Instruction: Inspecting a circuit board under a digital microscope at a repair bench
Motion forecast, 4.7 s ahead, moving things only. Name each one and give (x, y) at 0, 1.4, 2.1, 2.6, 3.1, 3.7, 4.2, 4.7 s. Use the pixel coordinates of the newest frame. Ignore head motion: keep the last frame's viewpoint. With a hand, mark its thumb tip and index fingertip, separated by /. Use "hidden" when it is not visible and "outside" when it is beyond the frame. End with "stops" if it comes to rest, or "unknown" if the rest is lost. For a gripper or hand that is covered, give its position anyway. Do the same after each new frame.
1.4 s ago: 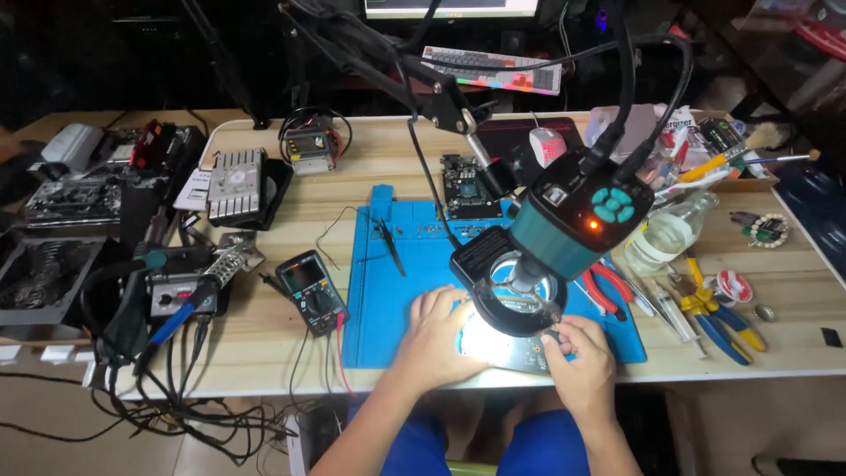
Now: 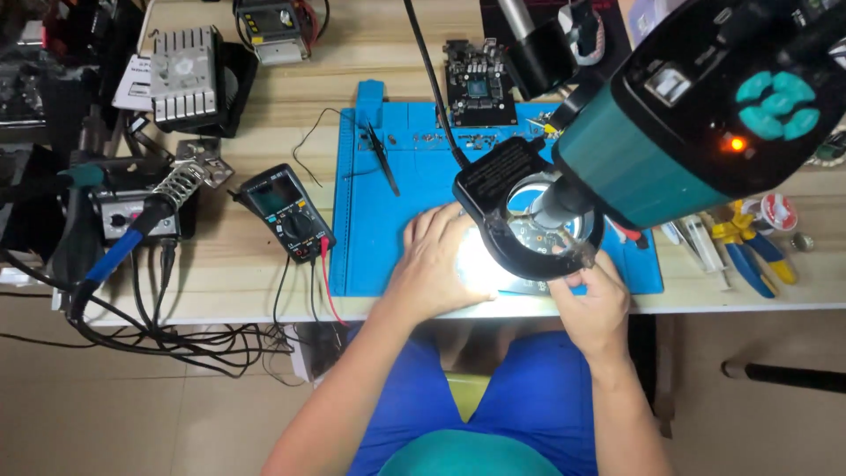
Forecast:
left hand: (495, 298)/(473, 220) (504, 296)/(476, 221) (506, 275)/(485, 203) (488, 261)/(487, 193) (484, 258)/(480, 190) (480, 263)/(474, 192) (477, 254)/(463, 200) (470, 263)/(454, 201)
right hand: (556, 275)/(571, 292) (553, 282)/(565, 285) (563, 280)/(574, 292) (566, 281)/(574, 294) (560, 282)/(568, 293) (551, 281)/(549, 254) (550, 276)/(545, 247) (538, 285)/(535, 250)

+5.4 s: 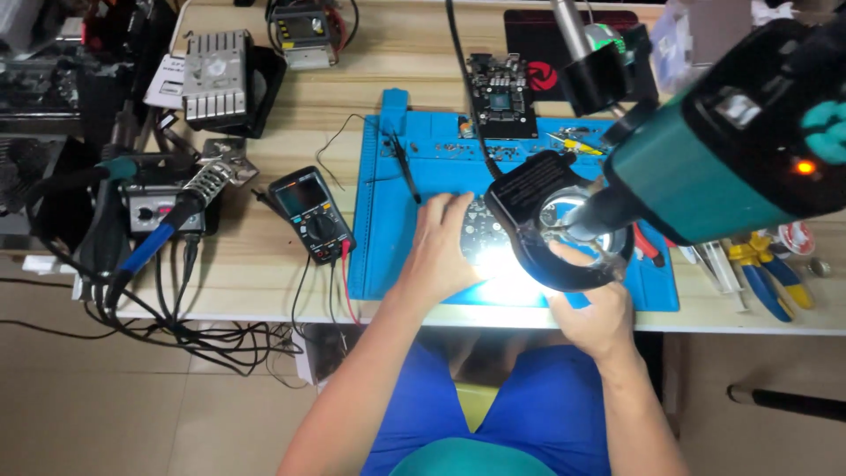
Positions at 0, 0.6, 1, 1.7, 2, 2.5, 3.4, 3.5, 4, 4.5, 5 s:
black circuit board: (520, 241) (529, 259) (534, 273) (536, 290) (541, 293) (545, 309) (538, 303) (537, 304) (534, 302) (529, 284) (508, 276)
left hand: (467, 266)/(472, 197) (501, 302)/(491, 218) (507, 310)/(494, 229) (509, 322)/(489, 255) (514, 335)/(481, 264) (518, 345)/(475, 289) (517, 344)/(488, 269) (517, 345)/(486, 270) (513, 339)/(494, 246) (500, 325)/(492, 226) (480, 321)/(468, 226)
right hand: (539, 280)/(548, 277) (583, 278)/(577, 286) (587, 281)/(585, 288) (597, 280)/(591, 283) (602, 283)/(591, 283) (591, 302)/(585, 293) (576, 309)/(572, 296) (576, 309)/(572, 296) (579, 305)/(576, 289) (580, 275)/(589, 247) (544, 262)/(555, 241)

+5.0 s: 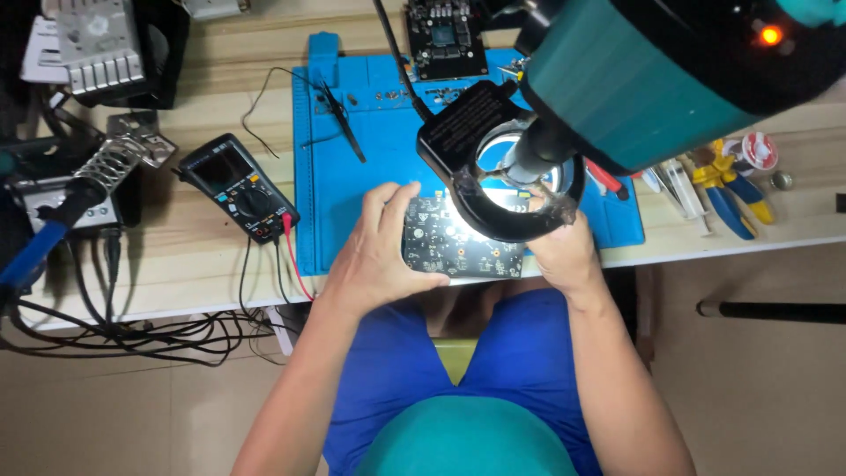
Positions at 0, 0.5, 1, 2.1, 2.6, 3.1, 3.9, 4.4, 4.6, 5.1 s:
black circuit board: (465, 235) (461, 235) (461, 234) (463, 230) (463, 230) (465, 231) (468, 237) (476, 247) stops
left hand: (442, 285)/(415, 186) (440, 280)/(414, 188) (440, 281)/(414, 187) (440, 277)/(426, 188) (440, 277)/(427, 186) (441, 278)/(427, 187) (446, 287)/(423, 187) (451, 295)/(428, 197) (460, 296)/(426, 195) (459, 295)/(426, 194)
right hand: (501, 215)/(511, 191) (493, 219)/(506, 181) (506, 212)/(518, 177) (500, 214)/(506, 184) (500, 216)/(504, 187) (501, 219)/(502, 191) (506, 216)/(504, 189) (508, 221)/(511, 199) (522, 218)/(521, 195) (637, 222)/(677, 157)

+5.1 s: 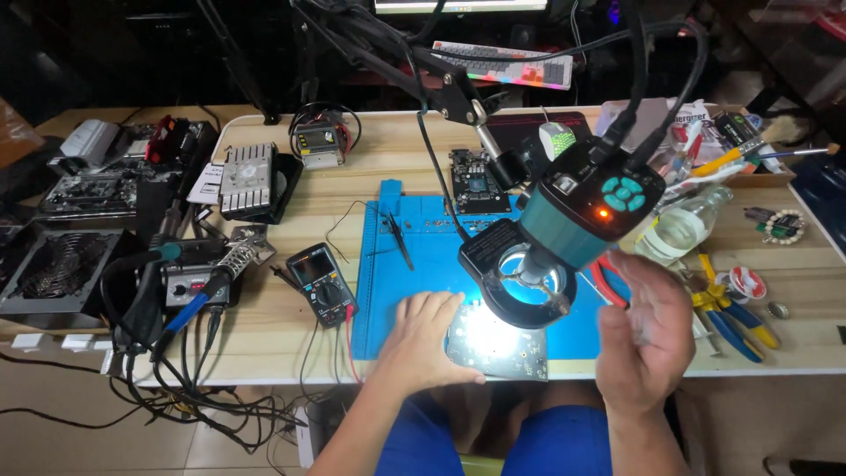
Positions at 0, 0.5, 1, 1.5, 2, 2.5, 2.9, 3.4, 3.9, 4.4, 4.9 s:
black circuit board: (497, 342) (498, 340) (498, 341) (498, 342) (498, 341) (498, 342) (498, 343) (498, 343) (495, 341) (487, 328) (484, 327)
left hand: (484, 382)/(459, 293) (485, 380)/(458, 292) (478, 381)/(459, 298) (481, 381)/(460, 299) (480, 380)/(461, 299) (480, 383)/(461, 299) (478, 383)/(461, 300) (481, 383)/(460, 300) (474, 382)/(457, 297) (472, 370)/(446, 291) (470, 367)/(444, 290)
right hand: (611, 308)/(632, 264) (539, 272)/(550, 241) (538, 272)/(556, 239) (541, 274)/(551, 237) (541, 274)/(552, 237) (543, 277)/(554, 240) (542, 276)/(556, 242) (554, 275)/(578, 239) (559, 302)/(555, 298) (530, 309)/(532, 311) (528, 309)/(533, 308)

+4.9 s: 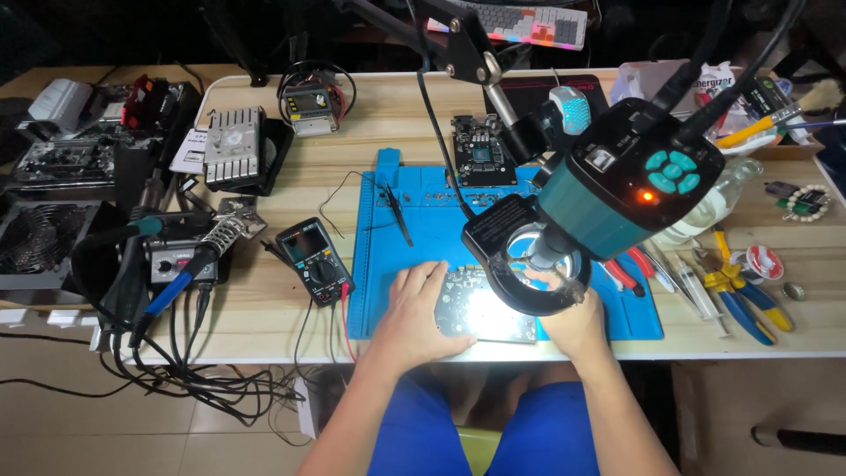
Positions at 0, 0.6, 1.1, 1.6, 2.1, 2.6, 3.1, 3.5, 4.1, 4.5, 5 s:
black circuit board: (486, 304) (481, 290) (470, 274) (467, 270) (468, 268) (473, 269) (469, 267) stops
left hand: (471, 346)/(444, 266) (460, 332)/(439, 256) (452, 313)/(429, 240) (449, 304)/(419, 238) (444, 296)/(417, 236) (444, 297)/(423, 239) (442, 297)/(422, 240) (442, 296)/(420, 240) (441, 294)/(418, 241) (440, 296)/(417, 243) (440, 300)/(413, 247)
right hand: (532, 286)/(538, 285) (524, 285)/(531, 271) (517, 287)/(524, 265) (516, 284)/(524, 253) (517, 286)/(523, 250) (520, 283)/(521, 272) (525, 284)/(518, 276) (524, 281)/(521, 277) (522, 279)/(519, 275) (527, 281)/(525, 277) (526, 287)/(524, 282)

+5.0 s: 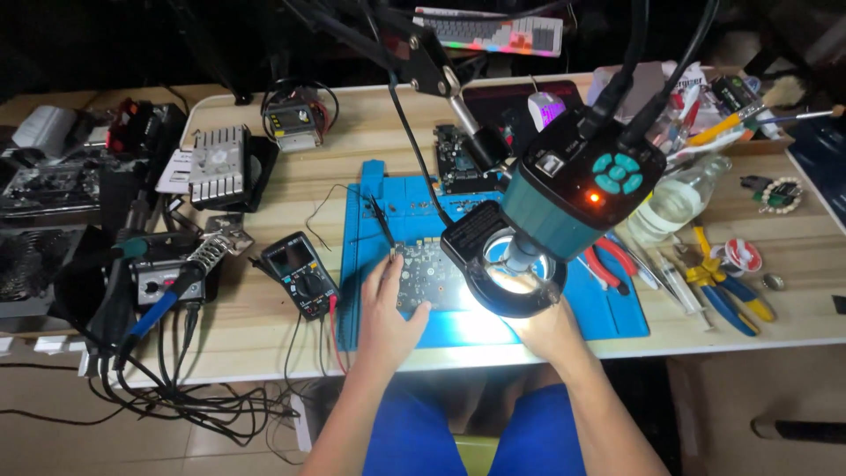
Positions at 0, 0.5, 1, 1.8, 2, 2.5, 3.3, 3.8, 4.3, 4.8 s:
left hand: (427, 308)/(398, 257) (423, 307)/(396, 256) (422, 306)/(396, 257) (420, 306)/(395, 256) (421, 306)/(396, 257) (420, 308)/(397, 258) (428, 304)/(400, 258) (432, 307)/(418, 271) stops
right hand: (510, 291)/(508, 286) (509, 292)/(507, 286) (508, 293)/(507, 286) (507, 293)/(507, 284) (506, 293)/(507, 284) (506, 297)/(508, 287) (504, 300)/(508, 290) (504, 303)/(507, 291) (505, 307)/(509, 294) (506, 314)/(508, 297)

